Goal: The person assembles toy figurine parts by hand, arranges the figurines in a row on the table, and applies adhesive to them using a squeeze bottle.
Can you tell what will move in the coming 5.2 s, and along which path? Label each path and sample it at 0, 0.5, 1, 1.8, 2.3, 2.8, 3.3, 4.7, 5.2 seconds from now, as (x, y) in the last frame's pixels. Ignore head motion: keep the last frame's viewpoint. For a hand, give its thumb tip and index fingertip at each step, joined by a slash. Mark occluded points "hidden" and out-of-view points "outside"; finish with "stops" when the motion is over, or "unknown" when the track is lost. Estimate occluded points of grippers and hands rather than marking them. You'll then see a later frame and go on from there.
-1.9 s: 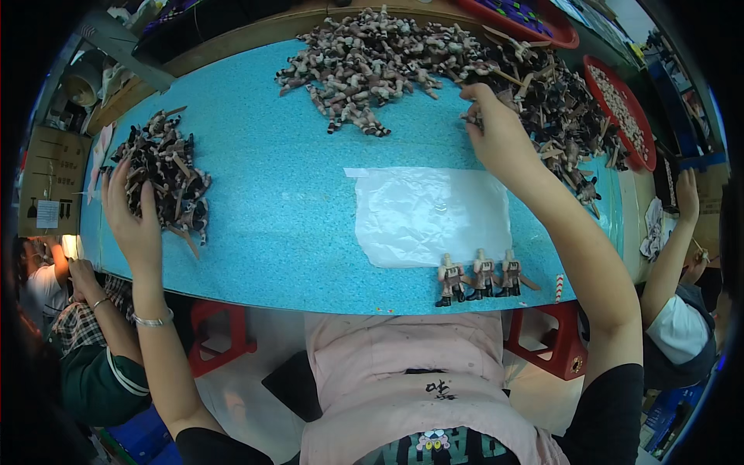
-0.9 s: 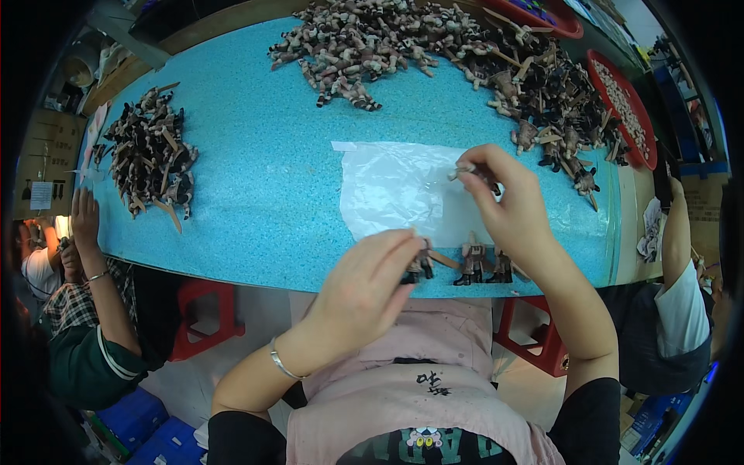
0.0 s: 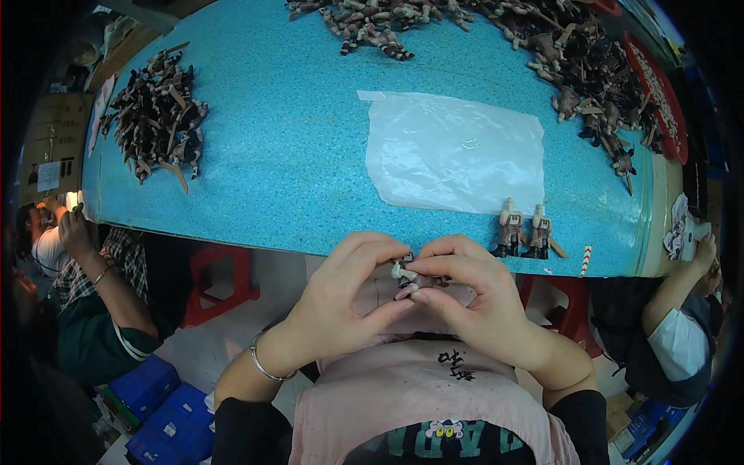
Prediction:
headless figurine with tan sword: (406, 267) (403, 276) (408, 275) (410, 279) (400, 278) (356, 241) (215, 177) hidden hidden
headless figurine with tan sword: (508, 228) (508, 228) (508, 228) (508, 228) (508, 228) (508, 228) (508, 228) (514, 236) (475, 241)
small figurine part with striped limbs: (418, 280) (420, 283) (402, 271) (399, 287) (405, 295) (356, 257) (213, 181) hidden hidden
small figurine part with striped limbs: hidden hidden hidden hidden hidden hidden (398, 36) (526, 100) (491, 142)
left hand: (402, 301)/(405, 250) (390, 280)/(400, 257) (374, 287)/(370, 257) (406, 302)/(392, 262) (411, 333)/(414, 285) (379, 297)/(370, 248) (233, 197)/(212, 176) (489, 263)/(517, 216) (461, 266)/(479, 214)
right hand: (423, 295)/(411, 267) (413, 298)/(414, 275) (438, 280)/(427, 270) (410, 310)/(421, 286) (416, 305)/(420, 242) (471, 210)/(461, 169) (394, 41)/(402, 23) (518, 106)/(517, 91) (485, 142)/(479, 131)

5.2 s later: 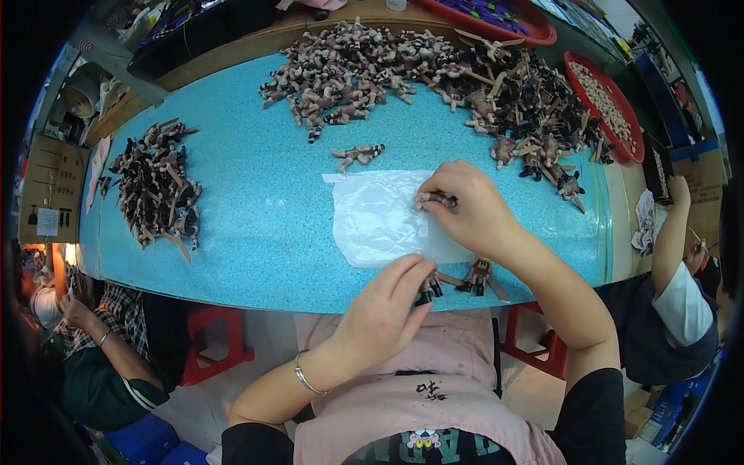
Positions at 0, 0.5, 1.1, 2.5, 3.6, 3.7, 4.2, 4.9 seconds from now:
headless figurine with tan sword: (428, 286) (382, 305) (379, 303) (384, 311) (392, 329) (394, 332) (392, 311) (379, 312)
small figurine part with striped limbs: (437, 200) (416, 280) (398, 313) (402, 313) (382, 327) (388, 334) (385, 319) (386, 326)
left hand: (424, 309)/(430, 263) (388, 328)/(377, 273) (392, 333)/(382, 279) (381, 328)/(381, 294) (375, 321)/(379, 308) (383, 323)/(388, 313) (386, 327)/(378, 290) (395, 347)/(387, 303)
right hand: (432, 201)/(426, 193) (422, 276)/(404, 273) (403, 324)/(390, 302) (401, 328)/(390, 308) (407, 315)/(409, 332) (407, 322)/(412, 337) (396, 335)/(403, 312) (398, 324)/(388, 294)

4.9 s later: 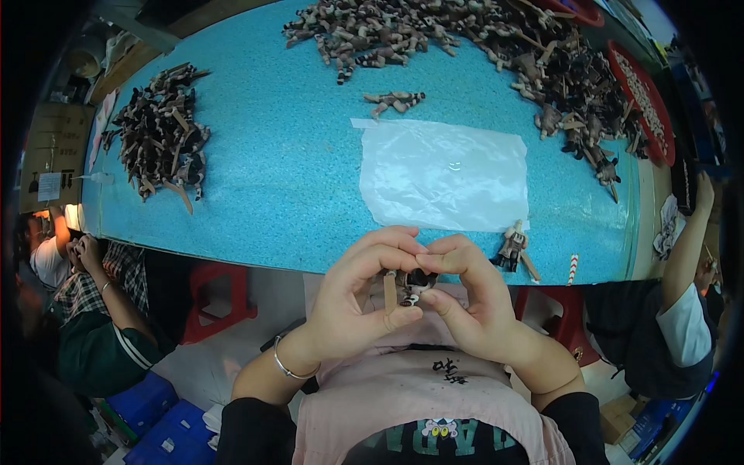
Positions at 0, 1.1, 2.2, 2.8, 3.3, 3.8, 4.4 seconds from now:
headless figurine with tan sword: (513, 246) (513, 245) (440, 266) (440, 270) (444, 259) (437, 295) (435, 276)
small figurine part with striped limbs: (394, 102) (480, 155) (451, 278) (451, 275) (445, 248) (426, 291) (419, 279)
left hand: (421, 322)/(417, 272) (487, 286)/(516, 231) (440, 298)/(438, 241) (431, 287)/(436, 253) (417, 268)/(416, 247) (420, 286)/(423, 265) (434, 287)/(422, 250)
right hand: (425, 296)/(420, 261) (468, 158)/(465, 143) (457, 287)/(447, 265) (451, 287)/(445, 266) (477, 262)/(487, 228) (454, 287)/(448, 298) (436, 301)/(443, 276)

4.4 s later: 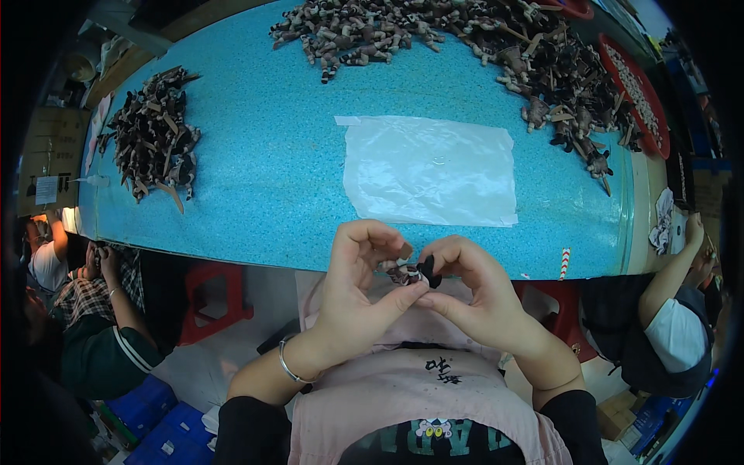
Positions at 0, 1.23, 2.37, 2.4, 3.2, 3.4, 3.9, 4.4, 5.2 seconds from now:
small figurine part with striped limbs: (403, 274) (413, 292) hidden hidden hidden hidden hidden hidden hidden
headless figurine with tan sword: hidden hidden (532, 113) (532, 113) (542, 126) (519, 160) (413, 242) (420, 247) hidden
headless figurine with tan sword: hidden hidden (558, 129) (558, 129) (558, 129) (561, 140) (539, 191) (447, 251) (447, 245)
left hand: (419, 282)/(406, 246) (429, 310)/(425, 265) (222, 114)/(227, 93) (254, 124)/(264, 102) (521, 141)/(538, 129) (508, 179)/(517, 156) (413, 261)/(416, 220) (412, 282)/(422, 227) (429, 275)/(449, 224)
right hand: (423, 296)/(429, 271) (431, 290)/(425, 258) (456, 258)/(447, 254) (468, 252)/(461, 247) (562, 177)/(575, 146) (553, 163)/(561, 127) (520, 215)/(530, 166) (444, 275)/(450, 224) (600, 154)/(595, 134)

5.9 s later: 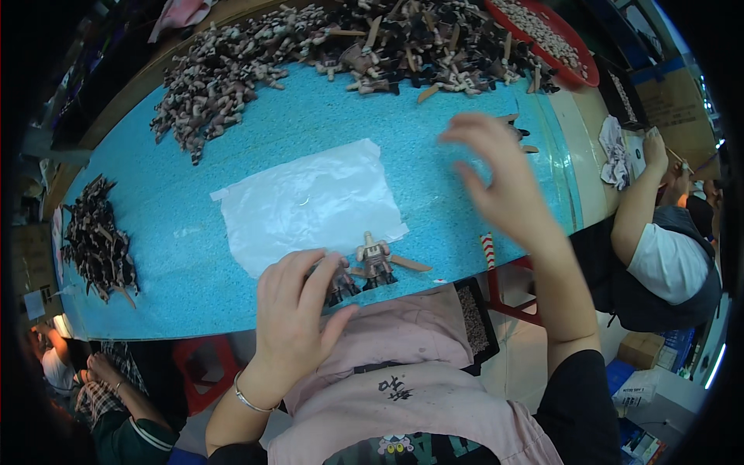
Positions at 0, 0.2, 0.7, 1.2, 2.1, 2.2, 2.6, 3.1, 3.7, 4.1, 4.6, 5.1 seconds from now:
headless figurine with tan sword: hidden hidden (301, 284) (301, 284) (301, 284) (301, 284) (301, 284) (301, 284) (301, 284) (301, 284) (259, 282) (235, 278)
headless figurine with tan sword: (338, 280) hidden hidden hidden (328, 269) stops
headless figurine with tan sword: (375, 260) (382, 260) (381, 266) hidden hidden hidden (367, 253) (367, 253) (367, 253) (355, 261) (340, 272) (302, 279)
headless figurine with tan sword: hidden (492, 133) (421, 254) (419, 253) (423, 254) (426, 256) hidden hidden hidden (421, 258) (365, 268) (318, 270)
headless figurine with tan sword: hidden hidden (513, 138) (512, 139) (446, 241) (446, 241) (452, 246) (451, 248) (449, 247) (446, 254) (388, 269) (330, 272)
headless figurine with tan sword: hidden hidden hidden hidden hidden hidden (478, 109) (485, 150) (481, 235) (469, 252) hidden hidden
left hand: (347, 310)/(338, 256) (373, 304)/(369, 245) (378, 297)/(377, 248) (400, 298)/(401, 245) (415, 287)/(421, 239) (422, 287)/(427, 237) (445, 277)/(451, 225) (442, 281)/(450, 235) (444, 279)/(449, 234) (409, 297)/(407, 235) (347, 303)/(345, 248) (315, 309)/(302, 250)
right hand: (463, 171)/(448, 141) (504, 152)/(479, 117) (436, 273)/(414, 234) (526, 157)/(509, 133) (470, 191)/(463, 164) (487, 125)/(480, 102) (482, 118)/(476, 102) (494, 172)/(475, 135) (492, 256)/(471, 218) (453, 282)/(440, 217) (392, 300)/(372, 239) (350, 310)/(329, 240)

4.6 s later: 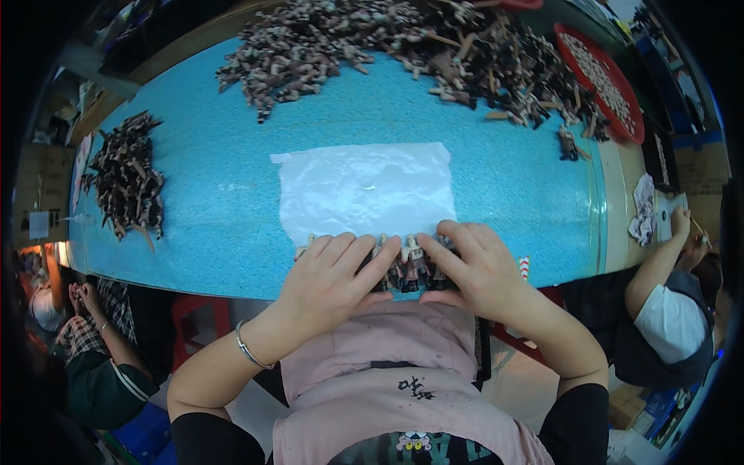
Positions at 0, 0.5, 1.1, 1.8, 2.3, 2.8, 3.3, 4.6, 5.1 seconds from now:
headless figurine with tan sword: (303, 256) (273, 246) (274, 254) stops
headless figurine with tan sword: (385, 263) (348, 262) (331, 254) stops
headless figurine with tan sword: (410, 264) (366, 256) (344, 255) stops
headless figurine with tan sword: (436, 269) (384, 260) (363, 253) stops
white glue squeeze bottle: hidden outside outside (337, 153) (322, 254) (276, 275) (283, 269) (335, 273) (341, 275)
left hand: (381, 295)/(396, 241) (350, 295)/(353, 234) (238, 102)/(246, 103) (229, 88)/(249, 85) (227, 94)/(243, 95) (232, 89)/(248, 98) stops
right hand: (425, 301)/(422, 238) (385, 302)/(382, 230) outside (424, 137)/(424, 121) (392, 253)/(426, 220) (345, 289)/(362, 260) (336, 283)/(347, 258) (389, 282)/(404, 260) (379, 287)/(393, 267)

